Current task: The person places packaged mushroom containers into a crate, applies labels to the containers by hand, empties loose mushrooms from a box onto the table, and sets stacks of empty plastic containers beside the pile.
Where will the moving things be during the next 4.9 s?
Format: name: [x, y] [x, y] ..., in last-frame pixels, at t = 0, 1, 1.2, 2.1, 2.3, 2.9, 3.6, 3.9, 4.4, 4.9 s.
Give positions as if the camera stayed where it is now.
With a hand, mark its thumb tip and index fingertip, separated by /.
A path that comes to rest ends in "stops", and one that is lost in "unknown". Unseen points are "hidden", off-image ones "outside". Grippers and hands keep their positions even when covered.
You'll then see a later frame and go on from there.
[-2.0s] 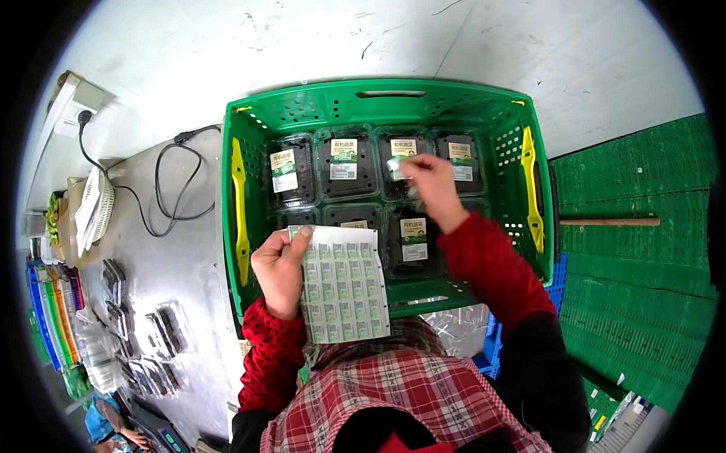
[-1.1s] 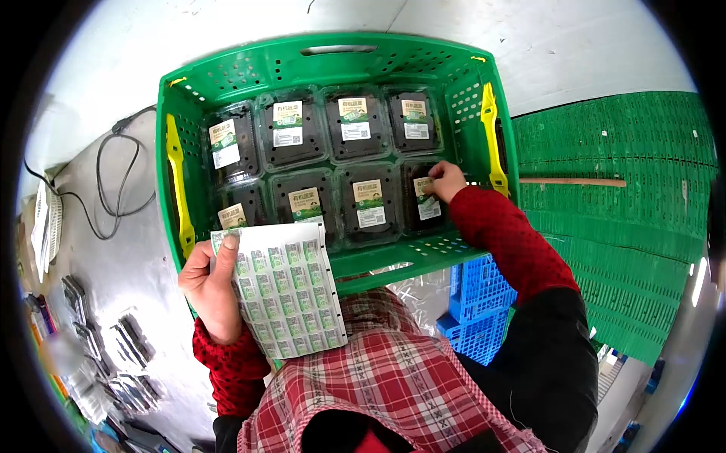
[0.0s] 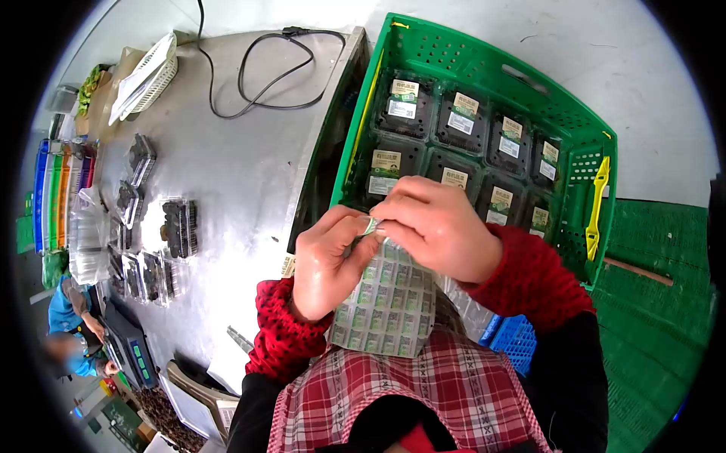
sheet of small green stickers: [383, 297] [259, 139] stops
clear box of mushrooms: [179, 228] [173, 224] [171, 223] [195, 224] [193, 271] [179, 247] [379, 155] [539, 130] [549, 159] hidden
clear box of mushrooms: [157, 275] [157, 275] [157, 275] [157, 275] [157, 275] [179, 273] [328, 205] [407, 176] [501, 146] hidden
clear box of mushrooms: [134, 275] [134, 275] [134, 275] [134, 275] [134, 275] [163, 295] [255, 223] [333, 174] [469, 109] hidden
clear box of mushrooms: hidden hidden [93, 290] [109, 285] [109, 286] [133, 287] [227, 193] [493, 100] [422, 85] hidden
left hand: [377, 239]/[372, 227] [246, 199]/[236, 190] [176, 244]/[159, 245] [114, 280]/[121, 296] [115, 285]/[122, 290] [154, 300]/[158, 293] [205, 252]/[212, 214] [463, 104]/[454, 108] [402, 97]/[381, 94] [217, 177]/[192, 170]
right hand: [387, 229]/[377, 213] [387, 176]/[395, 163] [409, 133]/[422, 124] [178, 220]/[181, 211] [172, 263]/[174, 253] [158, 239]/[166, 233] [425, 139]/[403, 106] [560, 120]/[548, 119] [561, 143]/[568, 149] [411, 70]/[417, 45]

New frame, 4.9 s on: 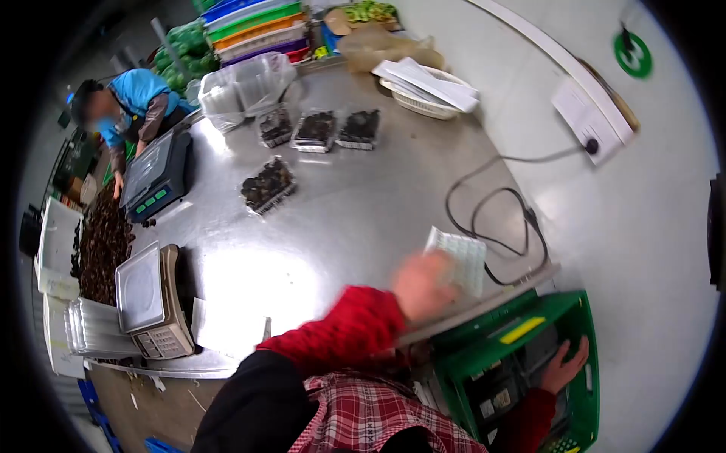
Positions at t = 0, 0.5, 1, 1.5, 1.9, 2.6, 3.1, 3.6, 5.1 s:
clear box of mushrooms: [275, 127] [275, 127] [276, 133] [280, 184] [293, 275] [510, 415] [500, 395] stops
clear box of mushrooms: [314, 130] [314, 130] [311, 137] [337, 223] [387, 246] [510, 438] [512, 426] stops
clear box of mushrooms: [358, 128] [356, 130] [322, 123] [337, 240] [398, 308] outside outside [507, 449] [526, 447]
clear box of mushrooms: [268, 185] [269, 197] [281, 117] [288, 248] [312, 270] [488, 380] [483, 371] [485, 360] [485, 360]
strip of product labels: hidden hidden hidden hidden hidden hidden hidden [381, 343] [480, 418]
left hand: [447, 285]/[442, 261] [267, 181]/[258, 184] [273, 104]/[275, 110] [270, 229]/[266, 232] [281, 267]/[301, 271] [522, 387]/[509, 382] [507, 388]/[515, 375] [368, 352]/[363, 347] [467, 429]/[463, 425]
right hand: [563, 342]/[579, 333] [360, 126]/[386, 128] [335, 113]/[338, 117] [338, 238]/[350, 217] [415, 324]/[440, 282] outside [548, 446]/[549, 448] [539, 431]/[537, 430] [525, 416]/[528, 411]

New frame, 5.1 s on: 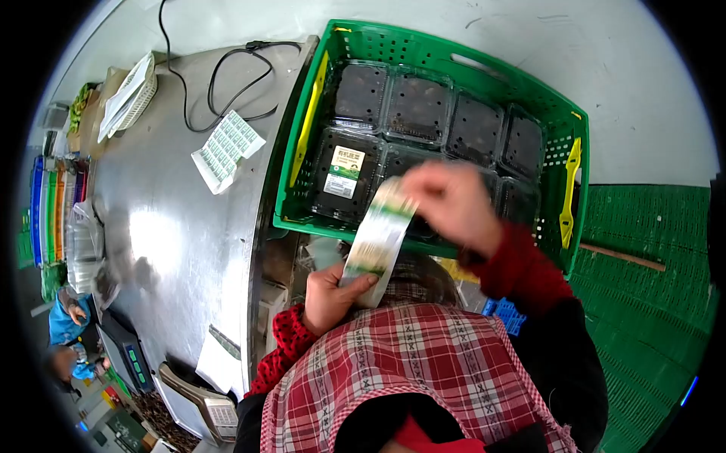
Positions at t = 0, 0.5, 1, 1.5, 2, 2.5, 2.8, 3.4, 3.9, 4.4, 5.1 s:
strip of product labels: [377, 243] [386, 242] [438, 250] [456, 240] [474, 241] [475, 237] [469, 247] [452, 233] [435, 204] [405, 196] [357, 234]
green and cream product label: [389, 210] [409, 187] [409, 187] [409, 187] [409, 187] [409, 187] [409, 187] [409, 187] hidden hidden hidden
green and cream product label: hidden [395, 237] [473, 202] [463, 204] stops
green and cream product label: hidden hidden [449, 237] [468, 236] [515, 216] [536, 220] stops
green and cream product label: hidden hidden hidden hidden [499, 226] [497, 225] [544, 140] [544, 149] stops
green and cream product label: hidden hidden hidden hidden hidden hidden [482, 218] [458, 223] [490, 137] stops
green and cream product label: hidden hidden hidden hidden hidden hidden hidden hidden [439, 185] [424, 96] [426, 106]
green and cream product label: hidden hidden hidden hidden hidden hidden hidden hidden hidden [405, 171] [365, 225]
left hand: [368, 273]/[366, 270] [384, 258]/[382, 248] [434, 262]/[425, 260] [449, 247]/[453, 235] [461, 252]/[461, 247] [472, 235]/[475, 225] [470, 240]/[463, 239] [451, 224]/[447, 217] [427, 219]/[428, 204] [403, 223]/[393, 229] [366, 234]/[357, 229]
right hand: [407, 195]/[405, 186] [413, 236]/[409, 223] [479, 196]/[485, 186] [468, 239]/[468, 227] [511, 214]/[520, 194] [488, 232]/[488, 220] [536, 136]/[543, 128] [479, 203]/[476, 192] [462, 158]/[461, 132] [437, 80]/[439, 78] [359, 191]/[352, 177]

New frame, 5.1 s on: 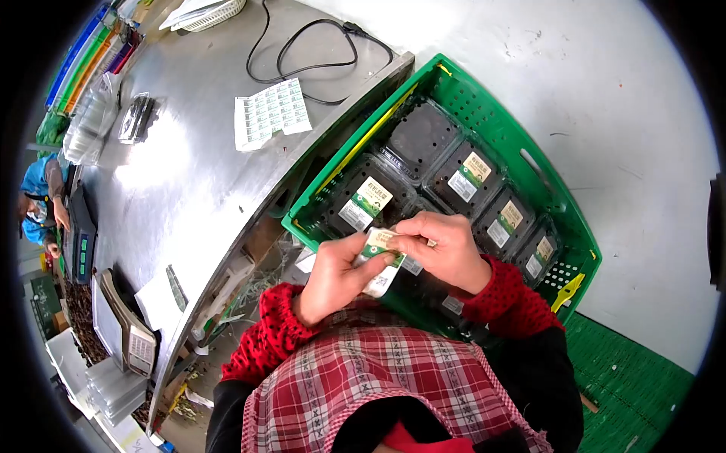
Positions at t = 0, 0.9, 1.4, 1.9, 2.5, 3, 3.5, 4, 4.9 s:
sheet of small green stickers: [272, 113] [272, 113] [272, 113] [272, 113] [272, 113] [272, 113] [249, 124] [240, 251] [330, 292]
strip of product labels: [380, 263] [276, 295] [225, 272] [230, 275] [245, 276] [225, 255] hidden hidden hidden
green and cream product label: [381, 255] [421, 137] stops
left hand: [388, 266]/[381, 259] [276, 295]/[272, 292] [227, 285]/[220, 274] [226, 278]/[225, 282] [228, 269]/[235, 282] [216, 262]/[212, 258] [218, 141]/[218, 141] [179, 203]/[179, 181] [304, 245]/[296, 251]
right hand: [405, 235]/[404, 221] [269, 282]/[269, 269] [224, 277]/[223, 265] [224, 268]/[223, 262] [224, 246]/[221, 231] [213, 234]/[210, 221] [203, 206]/[198, 186] [252, 216]/[263, 194] [389, 287]/[402, 277]

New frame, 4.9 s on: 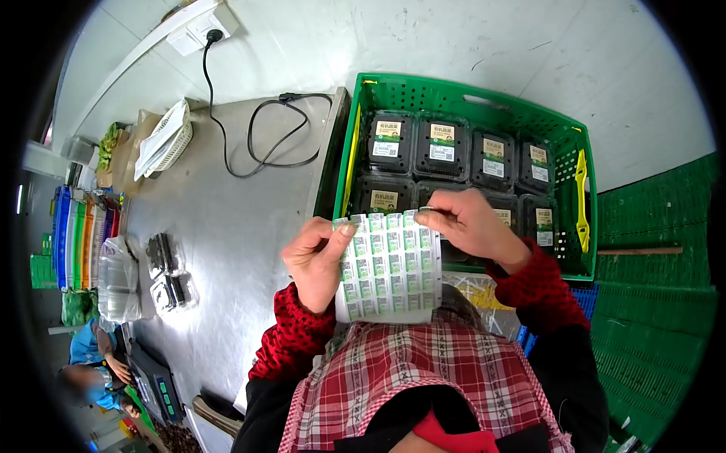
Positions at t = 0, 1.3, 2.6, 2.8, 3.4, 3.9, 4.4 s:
sheet of small green stickers: [389, 267] [431, 257] [361, 270] [363, 288] [350, 315] [387, 294] [425, 295]
left hand: [349, 227]/[346, 236] [399, 217]/[398, 231] [344, 260]/[340, 258] [355, 271]/[349, 267] [337, 297]/[334, 295] [365, 268]/[363, 281] [407, 267]/[398, 279]
right hand: [421, 227]/[426, 217] [542, 162]/[547, 162] [361, 199]/[356, 182] [362, 263]/[357, 252] [414, 203]/[425, 199] [425, 260]/[427, 228] [456, 274]/[455, 263]

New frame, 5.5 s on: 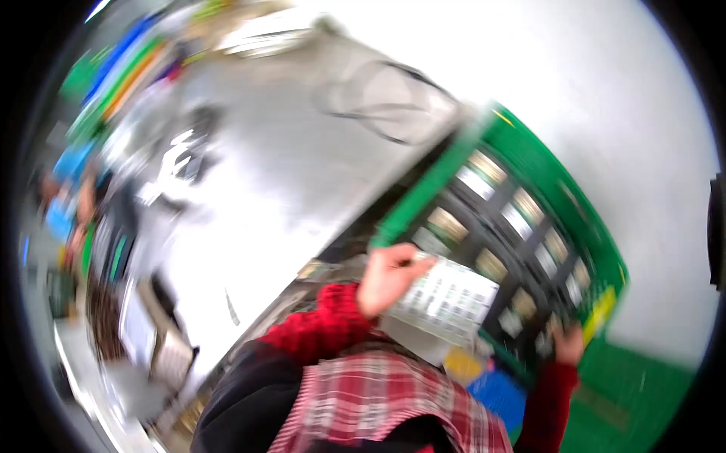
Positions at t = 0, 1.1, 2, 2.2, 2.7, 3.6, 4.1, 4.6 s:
sheet of small green stickers: [442, 300] [227, 260] [156, 332] [156, 332] hidden hidden hidden hidden
pile of loose dark mushrooms: hidden [102, 339] [102, 339] [102, 339] [102, 339] [132, 362] [131, 341] [119, 353]
left hand: [427, 258]/[416, 271] [200, 398]/[201, 397] [120, 403]/[117, 405] [122, 410]/[119, 410] [129, 433]/[122, 428] [144, 431]/[148, 436] [136, 399]/[132, 396] [122, 412]/[120, 412]
right hand: [555, 326]/[564, 324] [232, 258]/[233, 229] [146, 380]/[134, 372] [145, 368]/[135, 361] [109, 397]/[105, 389] [156, 434]/[156, 432] [145, 417]/[145, 415] [121, 404]/[119, 402]

